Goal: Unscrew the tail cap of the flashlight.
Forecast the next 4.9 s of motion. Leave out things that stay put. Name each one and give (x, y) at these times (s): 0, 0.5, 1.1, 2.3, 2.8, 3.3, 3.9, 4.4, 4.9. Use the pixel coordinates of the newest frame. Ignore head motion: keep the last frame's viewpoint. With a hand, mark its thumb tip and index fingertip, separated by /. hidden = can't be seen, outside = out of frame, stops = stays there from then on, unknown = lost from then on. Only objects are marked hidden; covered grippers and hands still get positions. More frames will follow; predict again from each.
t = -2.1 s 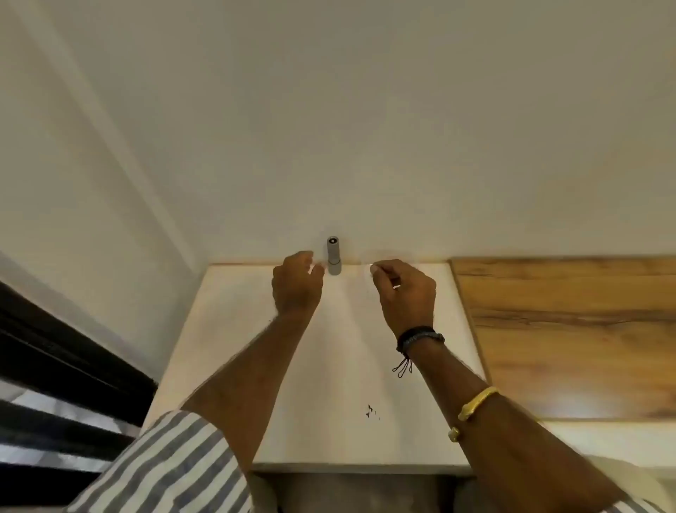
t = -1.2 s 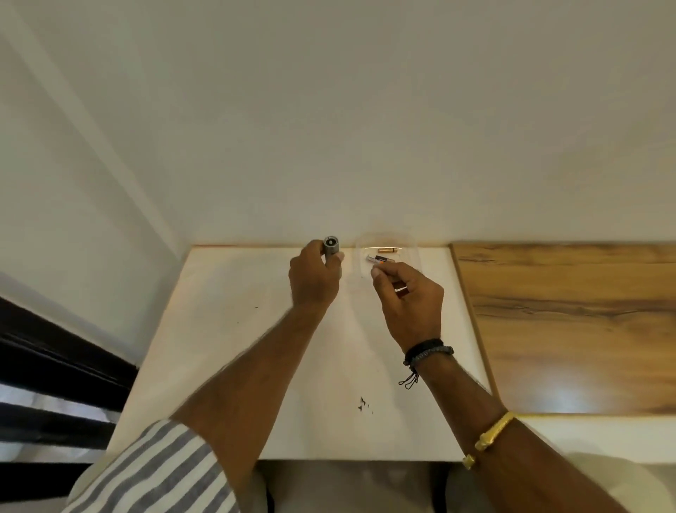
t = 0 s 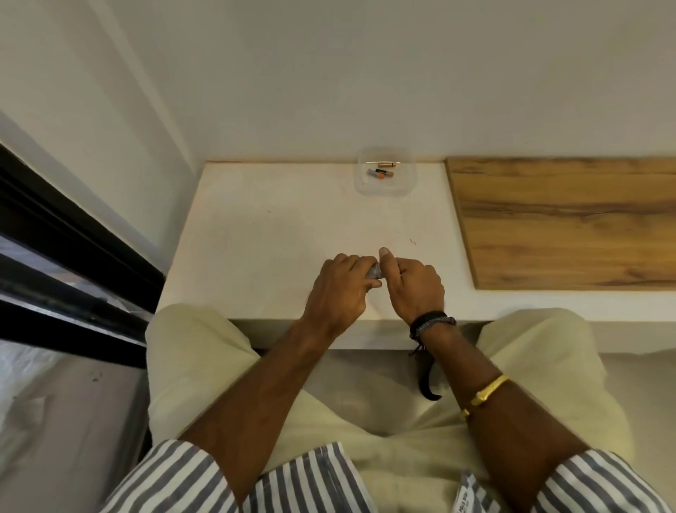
grey flashlight body: (371, 272) (356, 268) (362, 271) (359, 273) (359, 274) (360, 276) (359, 276) (360, 274) (360, 268)
flashlight tail cap: hidden (370, 265) (377, 267) (377, 271) (376, 272) (378, 274) (377, 274) (376, 274) (385, 266)
left hand: (374, 278)/(372, 266) (366, 271)/(366, 264) (366, 278)/(363, 266) (365, 279)/(361, 267) (363, 280)/(360, 268) (365, 282)/(363, 270) (366, 283)/(363, 271) (364, 281)/(362, 268) (363, 276)/(359, 261)
right hand: (386, 249)/(387, 286) (372, 259)/(376, 267) (378, 273)/(373, 258) (380, 279)/(375, 264) (379, 276)/(374, 265) (381, 264)/(378, 267) (379, 269)/(378, 267) (377, 263)/(378, 259) (386, 267)/(384, 254)

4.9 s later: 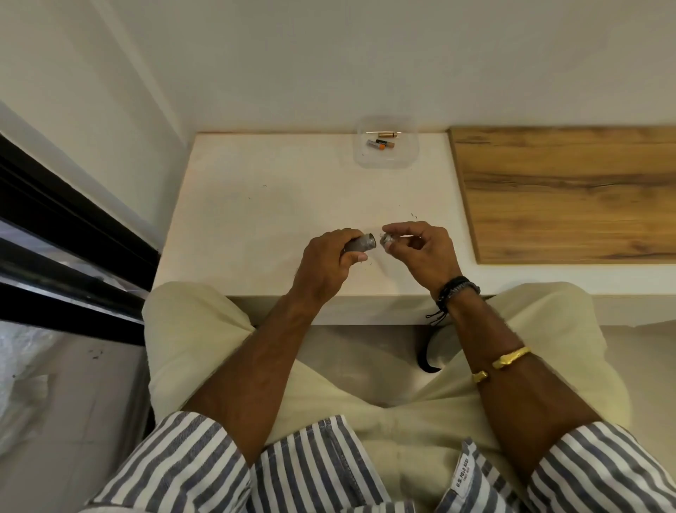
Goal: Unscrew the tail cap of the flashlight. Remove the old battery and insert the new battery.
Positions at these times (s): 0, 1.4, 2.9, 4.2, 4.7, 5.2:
grey flashlight body: (360, 243) (359, 242) (333, 206) stops
flashlight tail cap: (387, 241) (419, 223) stops
black battery holder: hidden hidden (388, 221) (361, 245) stops
left hand: (364, 252)/(359, 236) (345, 250)/(362, 233) (340, 210)/(335, 196) (356, 243)/(356, 227) (359, 248)/(362, 234) (361, 244)/(359, 228)
right hand: (387, 242)/(385, 228) (385, 236)/(372, 237) (398, 230)/(397, 227) (369, 244)/(366, 244) (371, 252)/(368, 250) (375, 247)/(371, 242)

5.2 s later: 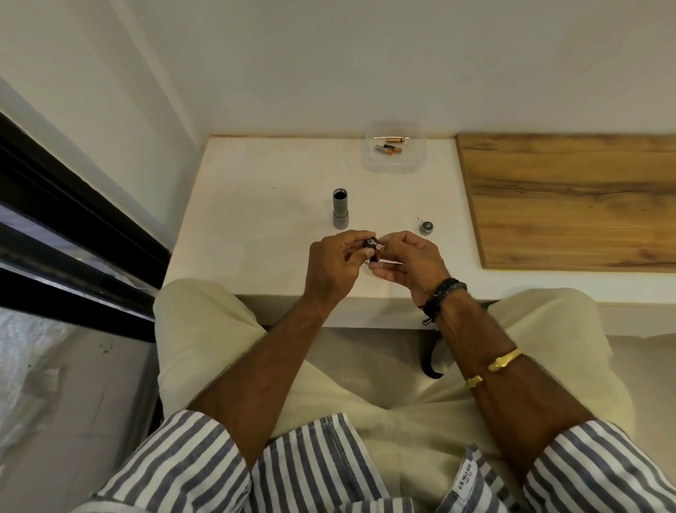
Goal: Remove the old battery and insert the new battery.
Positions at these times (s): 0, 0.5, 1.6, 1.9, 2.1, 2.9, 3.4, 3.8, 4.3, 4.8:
copper-coloured battery: hidden (381, 249) (434, 228) stops
copper-coloured battery: hidden hidden (371, 248) (371, 248) (372, 248) (370, 254) (370, 258) (371, 255) (366, 247) (388, 234)
left hand: (367, 246)/(365, 231) (360, 242)/(358, 229) (365, 249)/(371, 237) (365, 250)/(373, 237) (363, 249)/(371, 236) (363, 248)/(366, 244) (363, 252)/(364, 248) (365, 252)/(365, 248) (359, 246)/(361, 241) (358, 243)/(356, 240)
right hand: (381, 249)/(377, 245) (386, 244)/(384, 244) (437, 236)/(438, 233) (436, 234)/(442, 230) (425, 228)/(425, 226) (374, 262)/(371, 240) (375, 266)/(368, 247) (370, 265)/(365, 241) (373, 256)/(364, 250) (394, 242)/(394, 236)

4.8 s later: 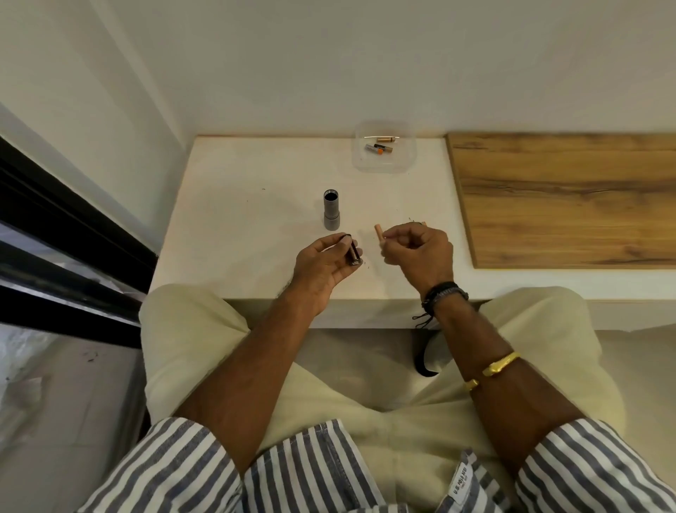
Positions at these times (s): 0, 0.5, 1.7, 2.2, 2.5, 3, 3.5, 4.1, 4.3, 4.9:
black battery holder: (352, 251) (355, 253) (366, 257) (362, 257) (362, 262) (360, 266) (356, 269) (355, 256) (357, 256) (357, 250)
copper-coloured battery: (380, 235) (434, 229) stops
copper-coloured battery: hidden (358, 251) (371, 256) (365, 256) (365, 260) (364, 264) (363, 265) (358, 252) (362, 252) (395, 237)
left hand: (350, 244)/(348, 241) (350, 252)/(355, 240) (361, 254)/(366, 240) (356, 250)/(361, 241) (356, 255)/(360, 247) (357, 260)/(359, 255) (357, 256)/(359, 254) (352, 249)/(352, 243) stops
right hand: (386, 242)/(386, 237) (433, 232)/(437, 230) (374, 249)/(375, 242) (368, 264)/(367, 243) (367, 263)/(368, 239) (360, 272)/(357, 251) (359, 268)/(355, 261) (359, 256)/(359, 254) (368, 259)/(369, 255) (397, 241)/(398, 238)

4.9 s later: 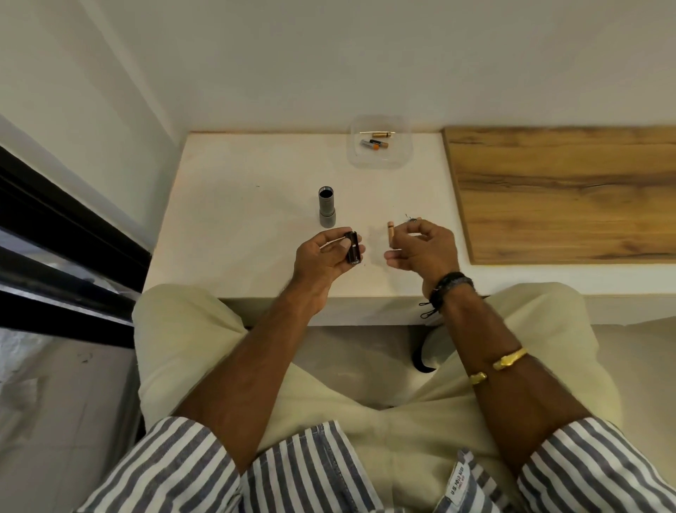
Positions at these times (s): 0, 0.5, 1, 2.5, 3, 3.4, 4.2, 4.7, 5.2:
black battery holder: (353, 248) (353, 248) (354, 245) (313, 200) (313, 207) (331, 223) (349, 246) (342, 233) (317, 227)
copper-coloured battery: (391, 234) (436, 227) (432, 230) hidden hidden hidden hidden (431, 230) (431, 230)
silver and orange battery: (370, 145) (370, 145) (370, 145) hidden (370, 135) (359, 208) (353, 241) (342, 231) (313, 226)
left hand: (347, 244)/(350, 236) (348, 247)/(353, 239) (348, 244)/(352, 236) (302, 200)/(313, 190) (306, 207)/(311, 189) (323, 217)/(332, 206) (346, 238)/(352, 226) (336, 232)/(342, 222) (310, 219)/(317, 208)
right hand: (393, 238)/(395, 235) (429, 227)/(436, 226) (432, 231)/(438, 225) (367, 143)/(374, 139) (372, 131)/(375, 137) (363, 210)/(365, 201) (358, 228)/(362, 227) (345, 242)/(341, 236) (381, 176)/(378, 170)

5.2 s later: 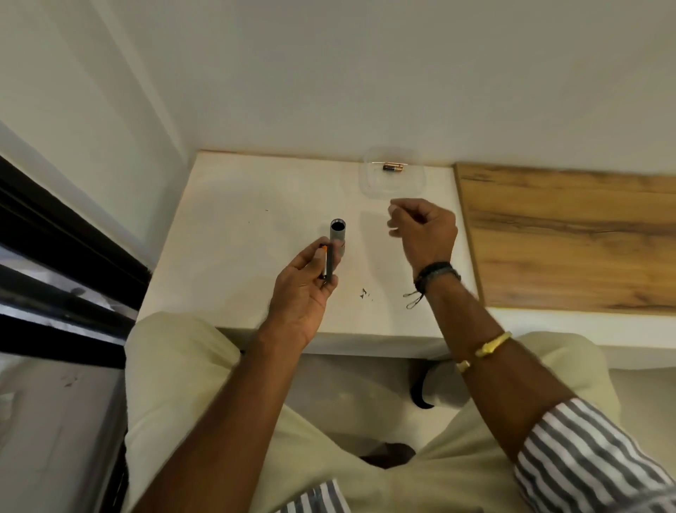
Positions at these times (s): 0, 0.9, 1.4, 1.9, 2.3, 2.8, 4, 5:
black battery holder: (328, 261) (315, 241) (319, 241) (333, 255) (346, 269) (348, 272) (330, 256) (318, 244)
black and copper battery: (392, 169) (387, 168) (391, 159) (373, 216) (368, 261) (357, 276) hidden hidden
left hand: (322, 253)/(329, 241) (307, 235)/(312, 225) (310, 235)/(317, 226) (326, 246)/(336, 241) (338, 259)/(342, 250) (341, 263)/(347, 257) (324, 253)/(330, 245) (309, 241)/(314, 229)
right hand: (396, 212)/(394, 206) (397, 168)/(383, 165) (391, 168)/(385, 164) (376, 227)/(373, 213) (373, 273)/(370, 254) (375, 282)/(366, 265) (391, 220)/(392, 215) (401, 169)/(389, 171)

